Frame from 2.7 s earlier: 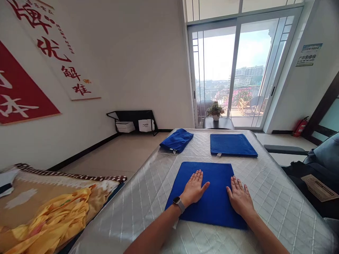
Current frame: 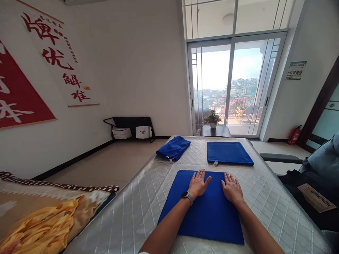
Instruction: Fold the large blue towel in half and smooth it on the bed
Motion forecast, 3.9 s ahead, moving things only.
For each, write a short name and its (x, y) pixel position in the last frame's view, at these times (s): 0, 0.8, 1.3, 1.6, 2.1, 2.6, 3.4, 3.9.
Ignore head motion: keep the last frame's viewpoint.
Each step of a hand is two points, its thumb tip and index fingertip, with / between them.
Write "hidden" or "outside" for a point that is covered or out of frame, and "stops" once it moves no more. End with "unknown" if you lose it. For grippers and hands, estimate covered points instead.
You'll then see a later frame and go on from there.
left hand: (210, 179)/(206, 170) (188, 176)/(184, 170) (189, 177)/(184, 170) (189, 175)/(184, 170) (233, 183)/(231, 175) (210, 179)/(208, 172) (188, 176)/(184, 170) unknown

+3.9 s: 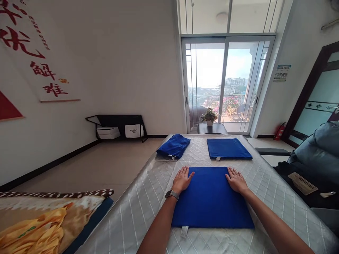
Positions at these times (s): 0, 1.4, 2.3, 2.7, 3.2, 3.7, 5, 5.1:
right hand: (226, 175)/(228, 167) (231, 186)/(230, 175) (228, 184)/(230, 174) (230, 188)/(231, 178) unknown

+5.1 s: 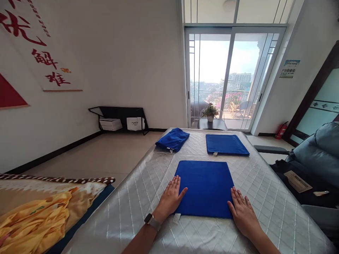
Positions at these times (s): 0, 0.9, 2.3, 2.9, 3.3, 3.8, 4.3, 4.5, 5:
left hand: (186, 190)/(181, 177) (210, 213)/(207, 192) (214, 206)/(213, 188) (210, 185)/(206, 172) (190, 177)/(184, 169) (190, 178)/(184, 169) (187, 175)/(179, 167) (190, 174)/(182, 166) (229, 176)/(223, 168)
right hand: (230, 204)/(230, 191) (230, 206)/(229, 193) (224, 184)/(227, 175) (224, 184)/(226, 174) (224, 184)/(227, 174) (222, 177)/(225, 169) (221, 173)/(225, 165) (221, 173)/(225, 165) (224, 175)/(224, 166)

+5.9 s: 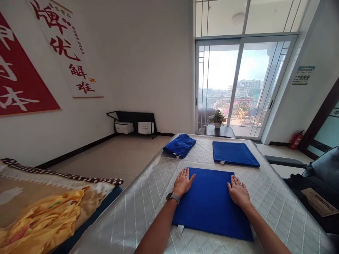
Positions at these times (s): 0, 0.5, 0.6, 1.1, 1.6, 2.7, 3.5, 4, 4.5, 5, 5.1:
left hand: (195, 176)/(189, 169) (194, 176)/(188, 169) (195, 176)/(188, 169) (204, 177)/(201, 170) (233, 182)/(231, 175) (194, 175)/(189, 168) (193, 175)/(189, 168) (226, 190)/(223, 179) (216, 180)/(211, 172) (197, 179)/(191, 171) (197, 179)/(191, 171)

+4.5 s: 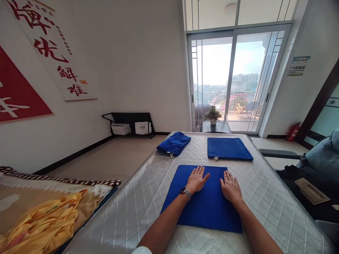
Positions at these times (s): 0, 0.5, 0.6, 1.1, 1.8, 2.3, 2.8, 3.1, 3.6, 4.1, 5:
left hand: (209, 176)/(205, 168) (189, 176)/(184, 168) (189, 176)/(185, 168) (188, 176)/(184, 168) (187, 174)/(181, 168) (230, 196)/(227, 182) (188, 185)/(183, 175) (185, 184)/(181, 175) (185, 184)/(180, 175) (186, 184)/(180, 174) (194, 197)/(191, 183)

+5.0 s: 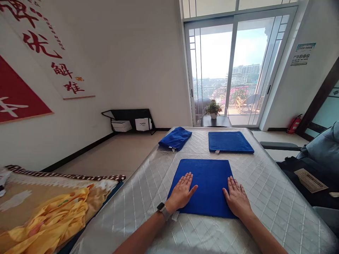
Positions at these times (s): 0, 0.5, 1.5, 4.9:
left hand: (197, 188)/(194, 176) (188, 187)/(184, 175) (237, 206)/(235, 187) unknown
right hand: (224, 190)/(228, 179) (225, 190)/(229, 179) (231, 204)/(229, 189) (227, 200)/(230, 187)

